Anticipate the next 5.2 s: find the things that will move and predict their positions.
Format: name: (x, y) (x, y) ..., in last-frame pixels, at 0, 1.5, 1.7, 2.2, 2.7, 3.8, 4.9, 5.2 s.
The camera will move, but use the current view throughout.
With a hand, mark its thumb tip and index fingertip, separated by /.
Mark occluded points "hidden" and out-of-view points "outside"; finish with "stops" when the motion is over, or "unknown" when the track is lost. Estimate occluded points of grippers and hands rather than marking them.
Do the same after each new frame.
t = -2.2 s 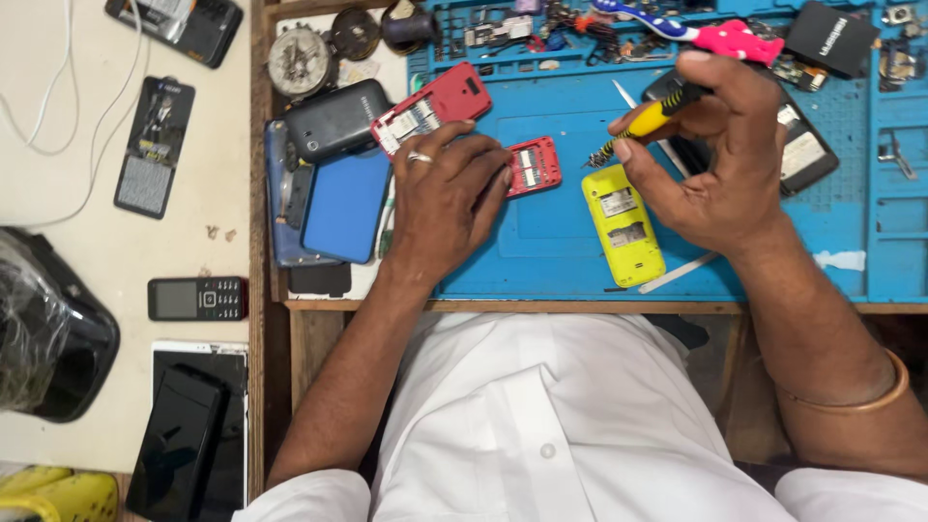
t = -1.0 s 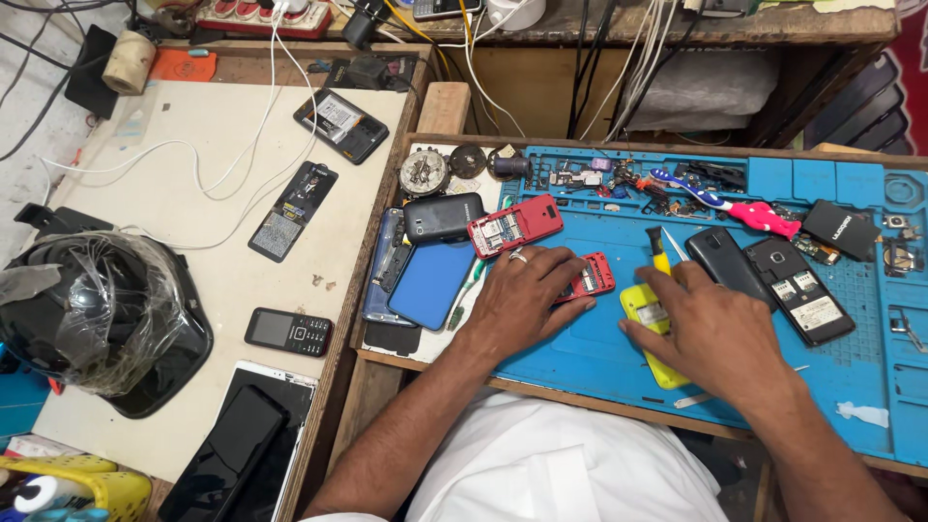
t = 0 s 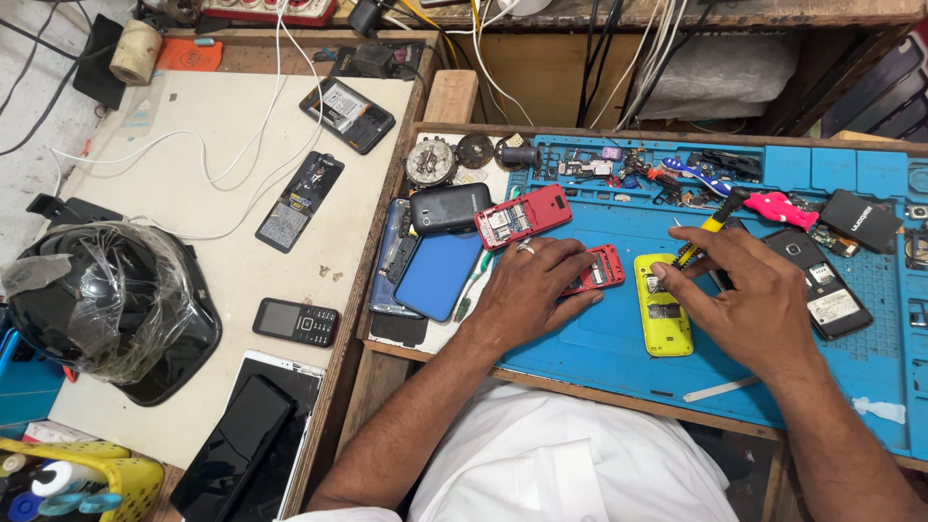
yellow and black screwdriver: (703, 236) (670, 239) (670, 237) (680, 232) stops
left hand: (595, 301)/(588, 261) (597, 296)/(589, 244) (596, 294)/(591, 242) (595, 291)/(587, 242) stops
right hand: (661, 275)/(676, 233) (637, 308)/(653, 250) (643, 307)/(654, 247) (641, 296)/(665, 239) stops

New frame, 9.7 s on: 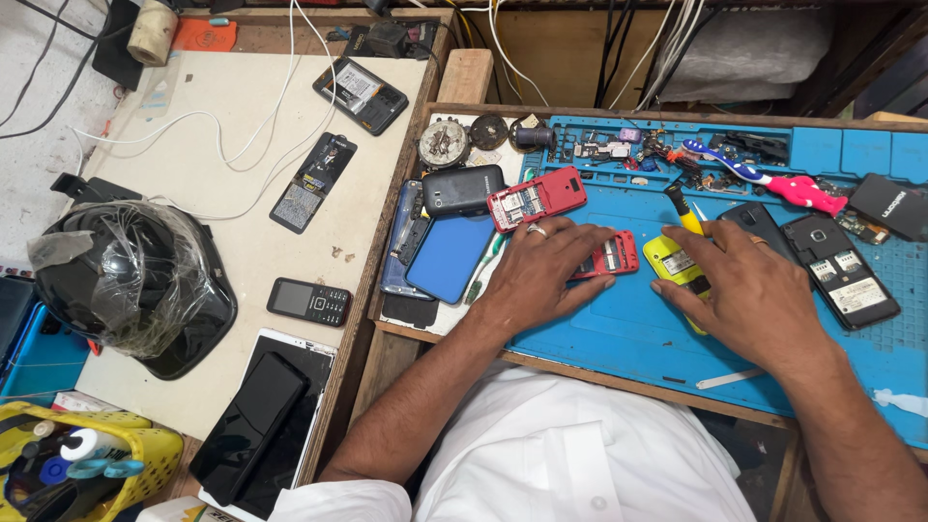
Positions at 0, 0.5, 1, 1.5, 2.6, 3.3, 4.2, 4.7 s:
red phone with open battery bay: (599, 258) (597, 262) (610, 279) (607, 279) (612, 276) (618, 256) (619, 245) (611, 243)
yellow and black screwdriver: (690, 220) (701, 214) (687, 226) (678, 235) (691, 235) (707, 229) (702, 231) (694, 240)
left hand: (610, 284)/(610, 232) (614, 295)/(606, 218) (621, 317)/(622, 255) (623, 320)/(624, 249) (617, 291)/(599, 253) (597, 263)/(575, 224) (591, 252)/(576, 202) (553, 222)/(566, 196)
right hand: (660, 292)/(672, 231) (664, 290)/(679, 221) (665, 287)/(666, 231) (663, 278)/(655, 244) (655, 282)/(671, 256) (660, 275)/(682, 247) (665, 273)/(686, 250) (679, 263)/(678, 261)

